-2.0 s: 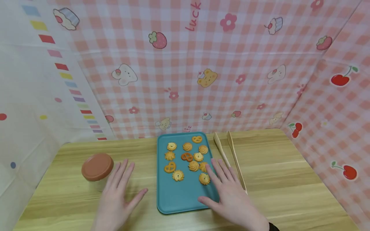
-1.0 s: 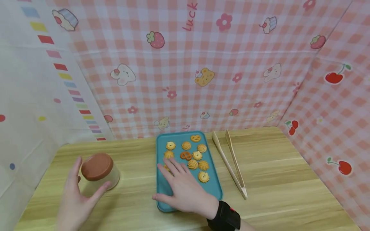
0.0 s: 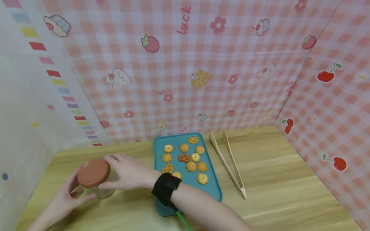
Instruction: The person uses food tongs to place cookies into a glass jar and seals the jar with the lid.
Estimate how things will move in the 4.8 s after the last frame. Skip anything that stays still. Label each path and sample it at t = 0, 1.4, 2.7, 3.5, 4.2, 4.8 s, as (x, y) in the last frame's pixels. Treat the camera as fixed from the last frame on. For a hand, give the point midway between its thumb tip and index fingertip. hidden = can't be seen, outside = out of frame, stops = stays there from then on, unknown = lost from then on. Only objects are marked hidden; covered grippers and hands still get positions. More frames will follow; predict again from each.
clear glass jar: (101, 188) (111, 208) hidden hidden hidden hidden
round reddish-brown lid: (94, 173) (113, 190) (176, 218) (178, 223) stops
left hand: (93, 175) (118, 191) (174, 214) (176, 216) (176, 215) (179, 217)
right hand: (104, 167) (115, 186) (173, 213) (172, 216) (169, 213) (169, 212)

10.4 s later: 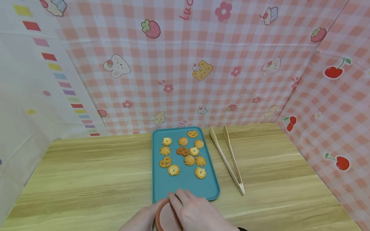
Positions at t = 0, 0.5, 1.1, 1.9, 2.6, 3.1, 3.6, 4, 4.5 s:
right hand: (168, 205) (165, 210) (160, 215) (167, 206) (162, 212) (163, 209) (170, 205) (165, 210) (162, 212)

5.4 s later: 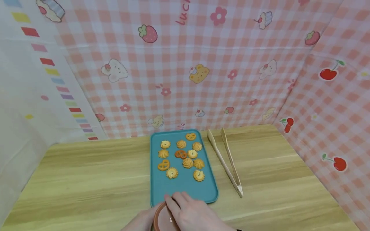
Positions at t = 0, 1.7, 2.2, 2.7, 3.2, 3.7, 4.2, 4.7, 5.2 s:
round reddish-brown lid: (170, 218) (170, 218) (170, 218) (177, 211) (195, 195) (203, 201) (201, 216) (201, 220) (200, 222)
right hand: (165, 207) (164, 208) (163, 210) (169, 205) (185, 190) (195, 197) (192, 211) (191, 215) (191, 215)

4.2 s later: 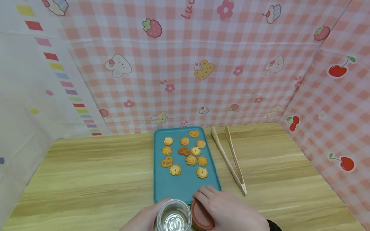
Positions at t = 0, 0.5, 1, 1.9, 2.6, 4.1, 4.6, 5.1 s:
beige food tongs: (229, 160) (229, 160) (229, 160) (229, 160) (229, 160) (230, 160) (233, 150) (239, 149)
right hand: (195, 209) (194, 213) (195, 212) (193, 208) (204, 173) (230, 168) (238, 157) (238, 153)

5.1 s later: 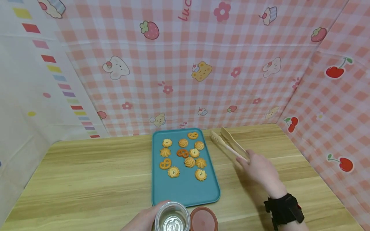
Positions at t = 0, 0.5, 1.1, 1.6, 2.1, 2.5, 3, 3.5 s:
beige food tongs: (237, 150) (236, 154) (232, 168) (230, 176) (230, 178) (229, 177) (227, 177) (222, 177)
round scalloped cookie with pale center: (201, 175) (201, 175) (201, 175) (201, 175) (201, 175) (200, 174) (198, 174) (190, 174)
right hand: (237, 154) (238, 159) (238, 176) (239, 181) (237, 182) (237, 183) (237, 183) (231, 181)

